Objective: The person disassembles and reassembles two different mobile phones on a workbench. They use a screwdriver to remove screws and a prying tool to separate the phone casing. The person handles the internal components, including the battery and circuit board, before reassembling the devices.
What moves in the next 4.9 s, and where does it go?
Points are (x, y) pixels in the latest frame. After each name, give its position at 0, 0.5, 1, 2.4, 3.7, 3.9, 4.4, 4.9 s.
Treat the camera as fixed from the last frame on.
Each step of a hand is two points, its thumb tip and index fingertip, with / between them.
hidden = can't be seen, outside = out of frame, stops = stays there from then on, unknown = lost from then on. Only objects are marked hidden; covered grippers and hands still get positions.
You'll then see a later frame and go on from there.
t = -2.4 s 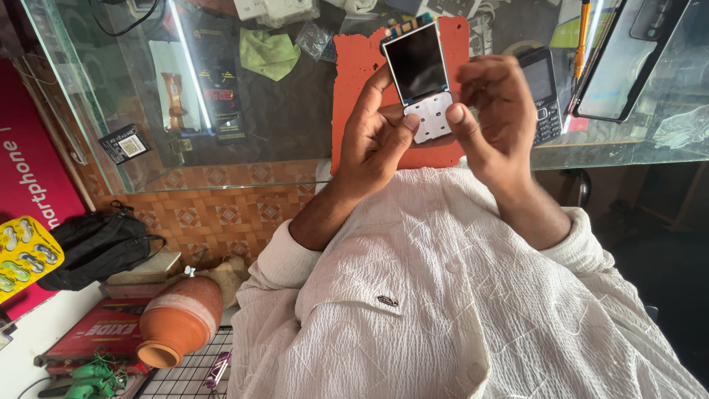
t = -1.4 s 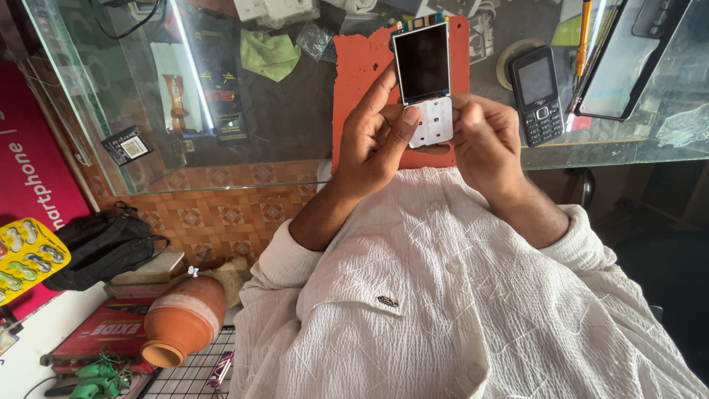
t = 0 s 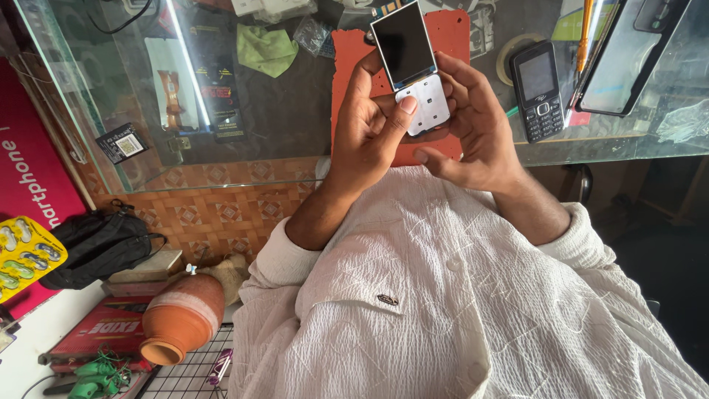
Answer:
phone circuit board with screen and white keypad sheet: (411, 69) (418, 68) (416, 65) (426, 65) (427, 72) (428, 73) (437, 77) (443, 81)
left hand: (410, 102)/(394, 47) (417, 105)/(393, 48) (414, 101)/(397, 47) (416, 105)/(407, 48) (420, 115)/(405, 57) (420, 116)/(407, 61) (422, 117)/(415, 70) (424, 121)/(420, 76)
right hand: (422, 151)/(439, 58) (422, 139)/(439, 67) (434, 121)/(434, 70) (431, 126)/(441, 91) (450, 109)/(463, 84) (451, 106)/(462, 85) (450, 107)/(472, 89) (452, 106)/(469, 89)

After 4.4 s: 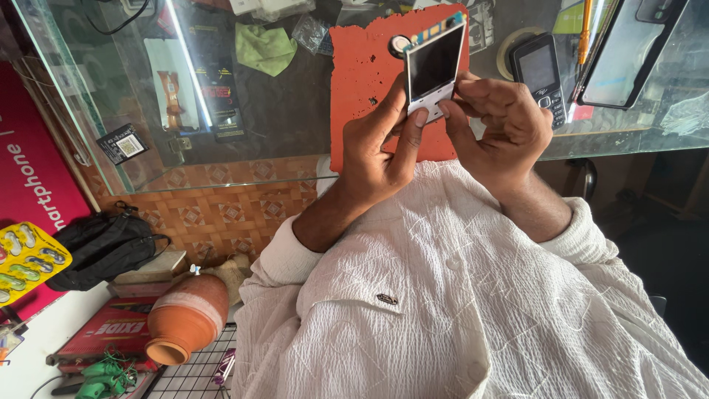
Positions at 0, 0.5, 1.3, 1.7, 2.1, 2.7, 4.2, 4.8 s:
left hand: (419, 115)/(411, 67) (422, 118)/(415, 72) (419, 113)/(411, 63) (430, 119)/(432, 74) (424, 113)/(432, 77) (419, 102)/(425, 77) (426, 122)/(414, 56) (420, 117)/(410, 56)
right hand: (447, 103)/(470, 84) (449, 103)/(466, 85) (449, 106)/(467, 76) (444, 105)/(454, 106) (451, 105)/(448, 109) (433, 112)/(442, 93) (474, 126)/(453, 68) (435, 135)/(456, 49)

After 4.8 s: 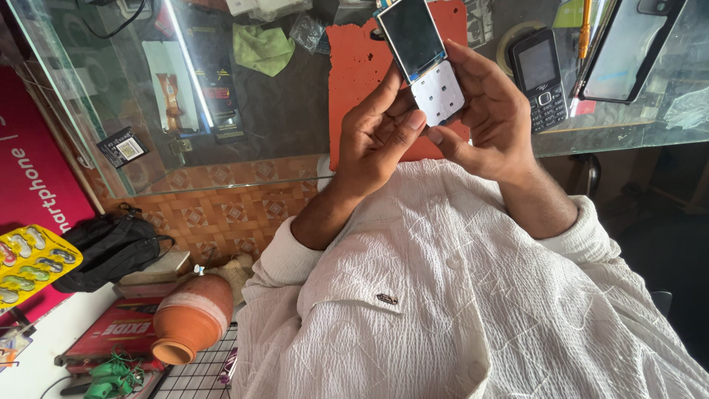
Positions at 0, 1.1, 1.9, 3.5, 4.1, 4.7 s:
phone circuit board with screen and white keypad sheet: (422, 60) (424, 60) (421, 57) (500, 58) (479, 60) (479, 61)
left hand: (417, 115)/(405, 52) (425, 114)/(411, 54) (422, 112)/(409, 49) outside (401, 16)/outside (387, 45)/outside
right hand: (433, 132)/(452, 45) (449, 114)/(448, 46) (435, 113)/(449, 55) (528, 59)/(499, 37) (500, 68)/(479, 41) (500, 67)/(479, 45)

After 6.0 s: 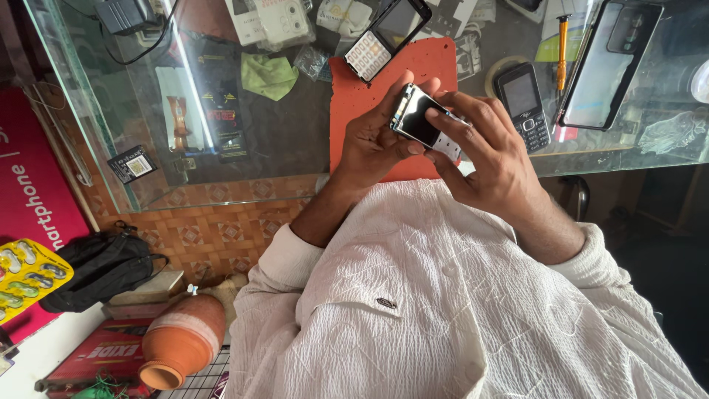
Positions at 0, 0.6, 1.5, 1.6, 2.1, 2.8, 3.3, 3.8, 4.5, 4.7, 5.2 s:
phone circuit board with screen and white keypad sheet: (430, 123) (427, 136) (426, 143) (420, 134) (420, 128) (418, 131) (340, 109) (331, 109) (382, 104) (388, 108) (393, 111)
black phone front casing with keypad: (387, 37) (387, 37) (387, 37) (387, 37) (387, 37) (387, 37) (387, 37) (380, 31) (395, 97) (391, 112) (393, 111)
left hand: (418, 145)/(403, 73) (424, 140)/(431, 107) (408, 155)/(421, 134) (405, 151)/(418, 131) (408, 147)/(419, 128) (411, 148)/(423, 127) (330, 128)/(334, 92) (327, 126)/(324, 97) (368, 127)/(371, 92) (363, 118)/(374, 93) (354, 114)/(394, 97)
right hand: (429, 150)/(431, 109) (435, 140)/(456, 98) (460, 110)/(464, 124) (453, 113)/(453, 114) (436, 116)/(447, 94) (436, 103)/(448, 98) (425, 39)/outside (395, 43)/outside (412, 131)/(397, 119) (405, 159)/(383, 122) (392, 166)/(400, 76)

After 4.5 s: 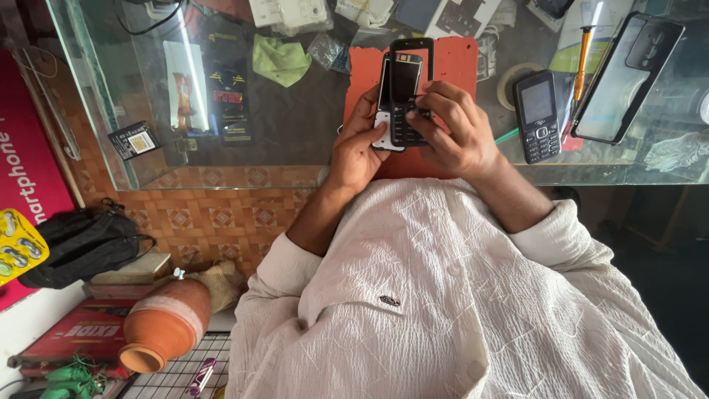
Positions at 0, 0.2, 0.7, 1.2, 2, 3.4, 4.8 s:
phone circuit board with screen and white keypad sheet: (395, 100) (401, 104) (408, 106) (411, 124) (416, 153) (442, 107) (448, 120)
black phone front casing with keypad: (411, 93) (404, 108) (408, 107) (427, 153) (415, 153) (440, 103) (445, 121)
left hand: (380, 122)/(385, 87) (375, 113)/(388, 88) (369, 106)/(410, 93) (419, 167)/(418, 144) (395, 140)/(423, 135) (414, 130)/(420, 98) (431, 142)/(436, 95)
right hand: (425, 129)/(412, 115) (415, 157)/(397, 117) (401, 163)/(421, 71) (438, 160)/(448, 132) (439, 182)/(446, 128) (465, 101)/(484, 89) unknown

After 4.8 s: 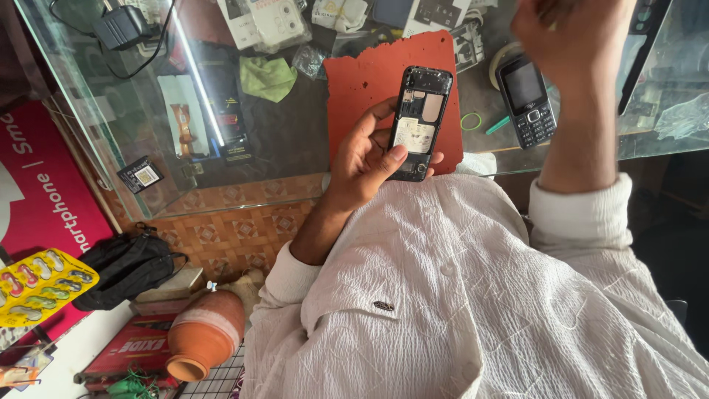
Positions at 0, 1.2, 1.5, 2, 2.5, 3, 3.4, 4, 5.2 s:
phone circuit board with screen and white keypad sheet: (419, 122) (426, 124) (426, 124) (427, 126) (431, 126) (435, 131) (416, 135) (420, 101) (424, 129)
black phone front casing with keypad: (419, 122) (423, 124) (423, 124) (424, 126) (428, 126) (431, 131) (416, 132) (420, 101) (424, 129)
left hand: (404, 147)/(405, 98) (422, 161)/(415, 105) (422, 163)/(414, 107) (423, 162)/(415, 107) (425, 162)/(418, 109) (426, 162)/(425, 111) (406, 127)/(411, 114) (413, 103)/(416, 76) (398, 105)/(385, 76)

